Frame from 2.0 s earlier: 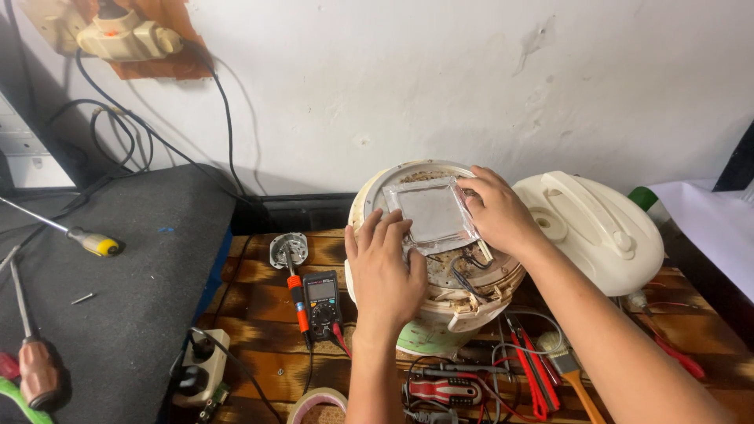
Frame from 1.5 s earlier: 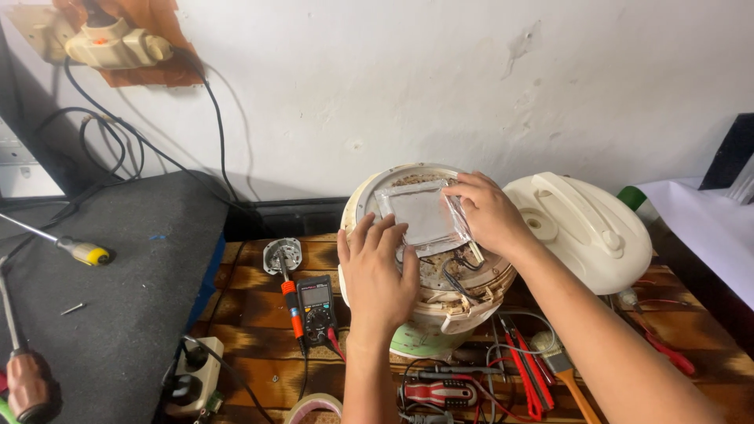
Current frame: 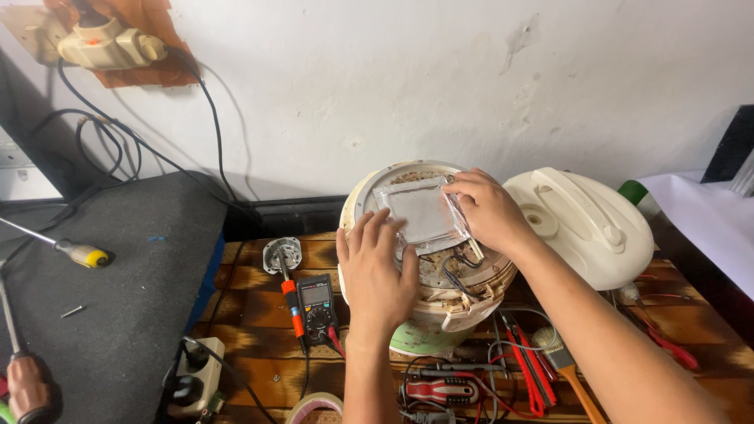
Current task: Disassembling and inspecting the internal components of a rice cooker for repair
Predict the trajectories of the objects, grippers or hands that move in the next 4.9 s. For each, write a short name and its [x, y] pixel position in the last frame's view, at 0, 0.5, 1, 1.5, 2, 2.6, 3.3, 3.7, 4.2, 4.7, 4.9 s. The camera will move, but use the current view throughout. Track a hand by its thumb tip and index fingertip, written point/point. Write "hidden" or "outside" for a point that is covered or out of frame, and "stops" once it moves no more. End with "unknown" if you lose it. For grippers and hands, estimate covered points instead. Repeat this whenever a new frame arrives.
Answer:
left hand: [410, 249]/[406, 226] [410, 251]/[396, 217] [411, 249]/[400, 223] [403, 262]/[399, 217] [404, 261]/[403, 216] [403, 260]/[416, 229] [398, 259]/[411, 232] [397, 255]/[409, 234] [396, 264]/[356, 207] [395, 262]/[398, 225] [396, 262]/[396, 218]
right hand: [463, 196]/[443, 189] [455, 194]/[438, 188] [460, 192]/[443, 181] [445, 208]/[444, 185] [444, 198]/[440, 186] [448, 192]/[452, 190] [447, 189]/[459, 176] [446, 184]/[461, 205] [439, 186]/[452, 170] [443, 186]/[461, 207] [442, 188]/[464, 162]

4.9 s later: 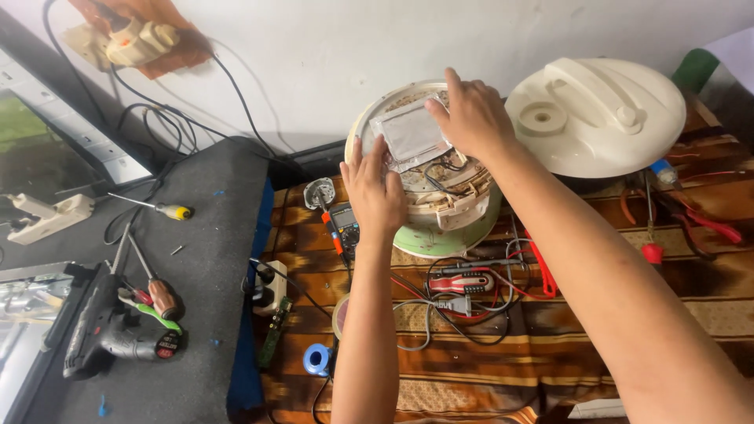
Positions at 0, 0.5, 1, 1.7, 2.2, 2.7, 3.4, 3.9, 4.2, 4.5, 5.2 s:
red utility knife: [543, 269] [543, 269] [543, 269] [543, 269] [543, 269] [543, 269] [546, 255] [626, 172] [525, 120] [509, 108] [498, 107]
left hand: [388, 176]/[384, 139] [389, 176]/[394, 147] [391, 178]/[398, 147] [391, 177]/[398, 145] [391, 175]/[399, 146] [392, 174]/[397, 147] [391, 176]/[398, 157] stops
right hand: [426, 102]/[447, 72] [428, 104]/[441, 90] [430, 110]/[444, 108] [429, 106]/[442, 111] [426, 110]/[439, 109] [450, 125]/[444, 117] [555, 279]/[556, 248] [656, 196]/[632, 157] [542, 146]/[519, 120] [535, 130]/[516, 121] [510, 127]/[515, 121]

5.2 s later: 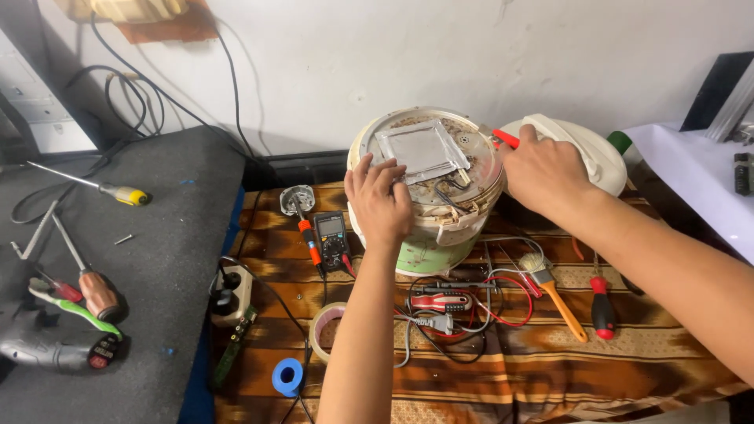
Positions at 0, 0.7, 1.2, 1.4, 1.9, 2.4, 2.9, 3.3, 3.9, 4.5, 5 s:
red utility knife: [507, 140] [500, 135] [502, 134] [513, 152] [526, 155] [553, 167] [559, 161] [551, 211] [542, 232] [578, 218] [591, 220]
right hand: [512, 159]/[513, 156] [513, 160]/[519, 159] [513, 158]/[513, 160] [538, 162]/[532, 172] [549, 161]/[527, 170] [564, 178]/[541, 171] [561, 177]/[548, 167] [551, 225]/[532, 209] [515, 230]/[509, 207] [528, 184]/[525, 174] [533, 145]/[527, 142]

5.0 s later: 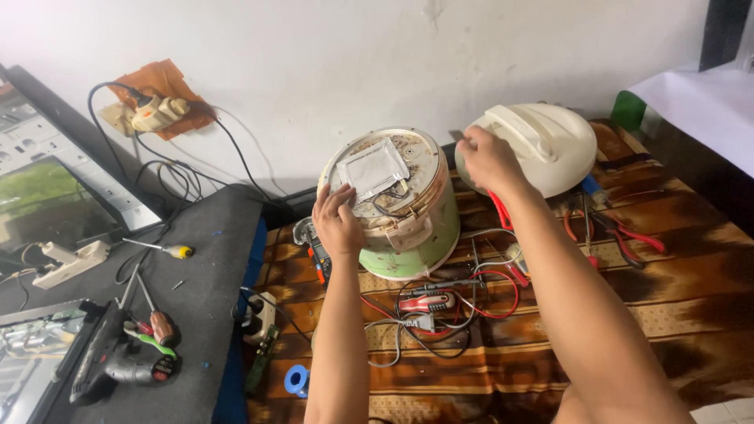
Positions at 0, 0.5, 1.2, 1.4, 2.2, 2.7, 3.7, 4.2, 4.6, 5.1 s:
red utility knife: [500, 210] [511, 199] [526, 186] [531, 179] [535, 176] [530, 183] stops
right hand: [460, 148]/[463, 145] [463, 163]/[461, 168] [455, 154]/[462, 171] [456, 158]/[463, 171] [453, 156]/[465, 173] [450, 158]/[462, 176] [450, 161]/[463, 178] [447, 158]/[458, 174] stops

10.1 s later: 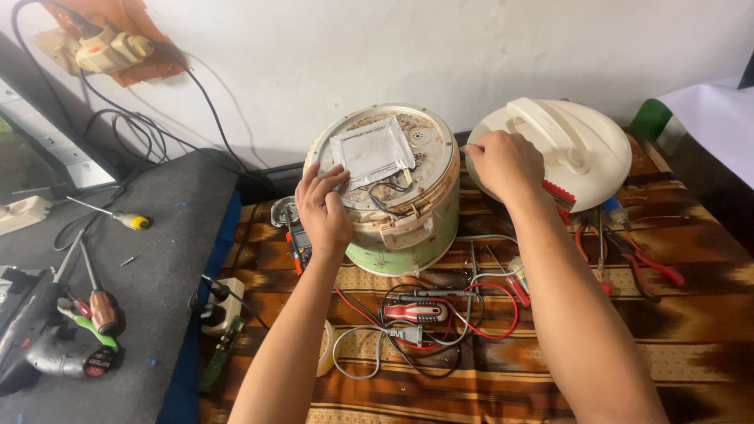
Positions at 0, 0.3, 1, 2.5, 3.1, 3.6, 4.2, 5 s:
red utility knife: [557, 198] [563, 197] [568, 200] [574, 211] [580, 206] [570, 206] [585, 212] [568, 205]
right hand: [468, 148]/[473, 162] [470, 150]/[476, 167] [471, 159]/[478, 172] [474, 160]/[479, 175] [480, 160]/[485, 176] [475, 155]/[478, 167] [473, 176]/[479, 194] [474, 157]/[480, 169]

